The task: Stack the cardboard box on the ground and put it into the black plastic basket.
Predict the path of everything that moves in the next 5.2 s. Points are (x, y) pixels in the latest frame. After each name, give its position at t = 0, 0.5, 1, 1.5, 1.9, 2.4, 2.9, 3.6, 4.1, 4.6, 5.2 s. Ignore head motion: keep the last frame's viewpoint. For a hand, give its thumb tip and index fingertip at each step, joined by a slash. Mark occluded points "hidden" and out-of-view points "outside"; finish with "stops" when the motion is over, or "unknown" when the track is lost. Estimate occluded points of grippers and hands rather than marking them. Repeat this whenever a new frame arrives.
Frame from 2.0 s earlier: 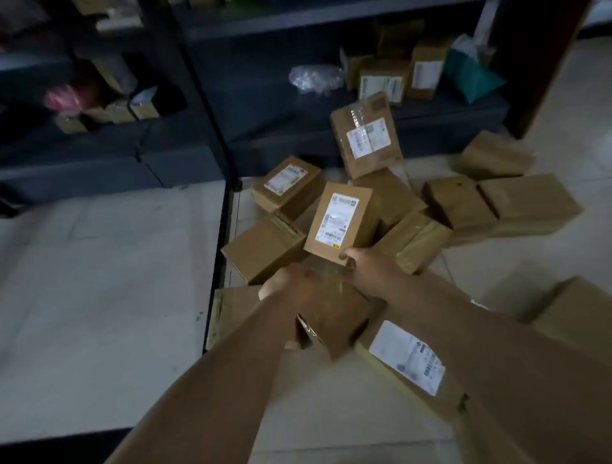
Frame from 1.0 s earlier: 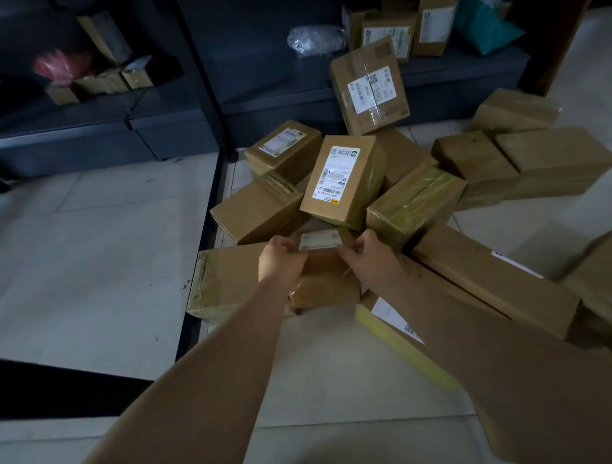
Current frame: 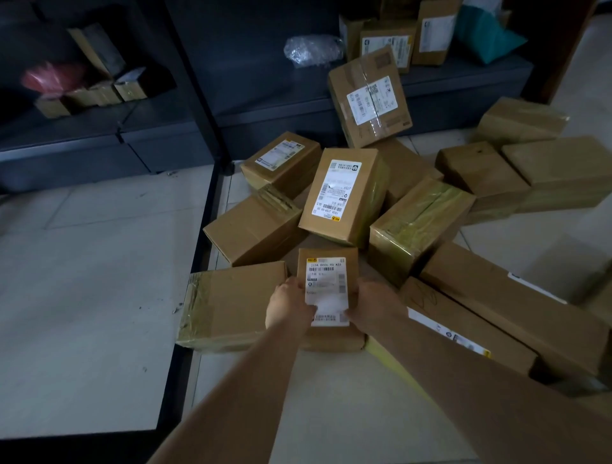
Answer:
small cardboard box with white label: (328, 297) (330, 307) (330, 307) (330, 307) (330, 307) (330, 307) (330, 307) (330, 307) (330, 307) (336, 457) (348, 429)
cardboard box with white label and yellow tape: (343, 195) (343, 195) (343, 193) (331, 193) (335, 226) (332, 254) (324, 241) (317, 294) (329, 398) (329, 364) (338, 328)
left hand: (310, 304)/(303, 284) (317, 251)/(306, 242) (318, 226)/(301, 226) (314, 230)/(296, 226) (311, 206)/(304, 209) (320, 242)/(309, 243) (316, 264)/(283, 251) (266, 295)/(274, 301) (261, 400)/(272, 414) (277, 356)/(312, 367) (280, 347)/(316, 361)
right hand: (343, 303)/(349, 287) (335, 241)/(359, 217) (337, 235)/(368, 204) (341, 230)/(359, 200) (351, 217)/(365, 206) (346, 241)/(351, 249) (341, 264)/(346, 255) (354, 263)/(359, 281) (394, 386)/(372, 391) (372, 356)/(348, 360) (387, 321)/(363, 328)

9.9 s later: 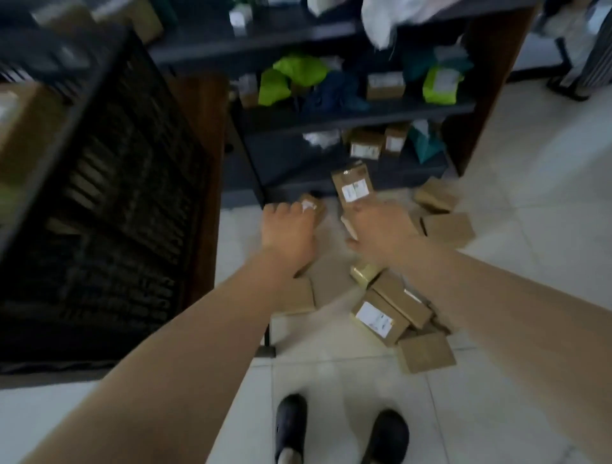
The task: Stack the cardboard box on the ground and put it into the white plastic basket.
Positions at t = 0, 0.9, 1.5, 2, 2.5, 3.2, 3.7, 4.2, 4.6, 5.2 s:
cardboard box with taped end and label: (295, 297) (294, 303) (304, 304) (311, 295) (313, 301) (316, 298) (316, 299) (320, 299) (318, 307) (319, 309)
cardboard box marked 1-6: (379, 318) (379, 318) (379, 318) (379, 318) (379, 318) (379, 318) (379, 318) (374, 324) (358, 322) (359, 318)
left hand: (310, 231)/(305, 211) (299, 296)/(296, 288) (297, 306)/(287, 295) (295, 299)/(288, 294) (303, 297)/(297, 300) (306, 301)/(298, 301) (313, 306)/(292, 293) (332, 310)/(323, 292) (337, 308)/(326, 298) (350, 318)/(348, 307)
right hand: (343, 234)/(345, 215) (312, 299)/(312, 289) (318, 303)/(323, 298) (320, 285)/(335, 284) (327, 289)/(337, 289) (326, 295)/(338, 286) (328, 299)/(339, 284) (362, 320)/(360, 304) (344, 313)/(347, 298) (359, 310)/(374, 301)

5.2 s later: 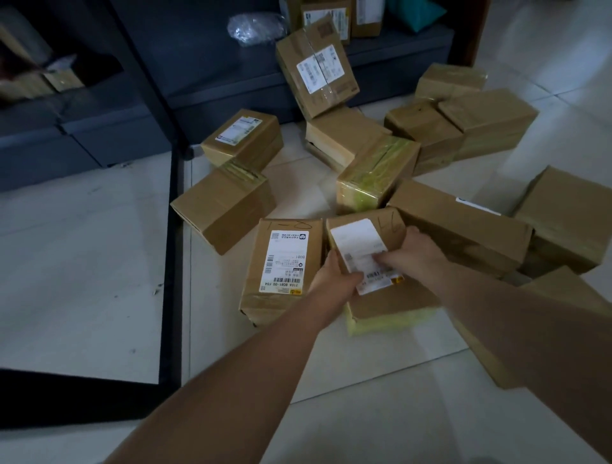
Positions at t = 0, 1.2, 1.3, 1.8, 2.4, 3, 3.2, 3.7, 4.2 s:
cardboard box with taped end and label: (282, 268) (295, 304) (299, 293) outside hidden hidden hidden hidden hidden
cardboard box marked 1-6: (378, 268) (282, 229) (286, 216) outside hidden hidden hidden hidden hidden
left hand: (357, 271)/(348, 253) (238, 233)/(265, 249) (240, 220)/(265, 240) unknown
right hand: (372, 256)/(398, 237) (303, 211)/(295, 238) (307, 197)/(298, 224) unknown

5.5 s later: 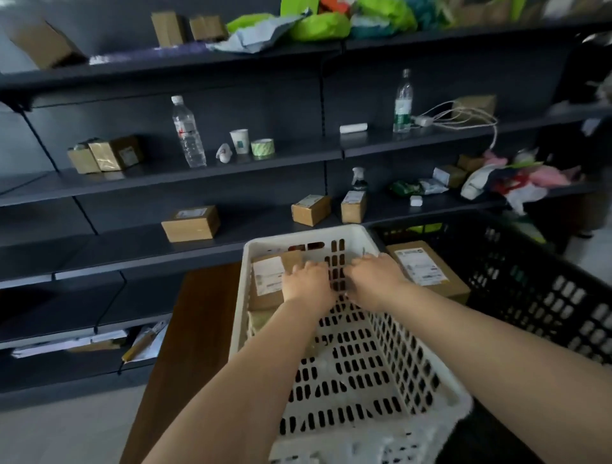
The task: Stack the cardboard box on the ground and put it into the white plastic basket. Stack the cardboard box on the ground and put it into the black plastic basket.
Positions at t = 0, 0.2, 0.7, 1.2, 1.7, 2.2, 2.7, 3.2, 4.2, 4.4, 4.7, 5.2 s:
long cardboard box with red-marked label: (594, 422) (594, 422) (594, 422) (594, 422) (594, 422) (594, 422) (591, 420) (587, 439) (555, 431) (555, 433) (548, 436) (548, 432)
left hand: (328, 286)/(323, 270) (421, 291)/(409, 266) outside outside outside outside (566, 407)/(561, 398) (575, 431)/(565, 420) (554, 427)/(545, 417) (555, 423)/(555, 419) (581, 438)/(580, 434) (592, 451)/(602, 452)
right hand: (341, 287)/(343, 276) (449, 298)/(446, 272) outside outside outside outside (584, 413)/(591, 401) (582, 448)/(574, 430) outside outside outside (601, 450)/outside

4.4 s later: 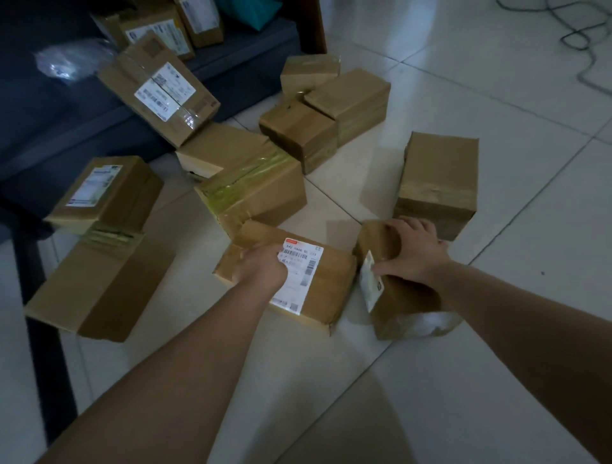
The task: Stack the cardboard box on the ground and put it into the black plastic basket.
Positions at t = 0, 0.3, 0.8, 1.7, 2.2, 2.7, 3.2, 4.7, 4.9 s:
long cardboard box with red-marked label: (287, 275) (270, 288) (270, 281) (275, 291) (262, 286) (262, 286) (262, 286) (262, 286) (262, 306)
cardboard box marked 1-B: (402, 282) (385, 269) (382, 254) (350, 252) (350, 233) (350, 233) (350, 233) (350, 233) (327, 266)
wide cardboard box with white label: (438, 184) (438, 184) (438, 184) (438, 184) (439, 178) (426, 216) (422, 226) (410, 237) (418, 233)
left hand: (271, 258)/(283, 247) (317, 266)/(322, 255) (336, 281)/(358, 271) (307, 269)/(308, 252) (391, 237)/(390, 220) (396, 244)/(398, 229) (382, 238)/(374, 227) (350, 243)/(350, 223) (276, 241)/(275, 222)
right hand: (369, 268)/(385, 219) (378, 255)/(392, 216) (347, 273)/(397, 212) (368, 254)/(375, 228) (386, 212)/(400, 176) (401, 235)/(431, 180) (420, 231)/(441, 187) (413, 226)/(420, 197) (328, 246)/(328, 217)

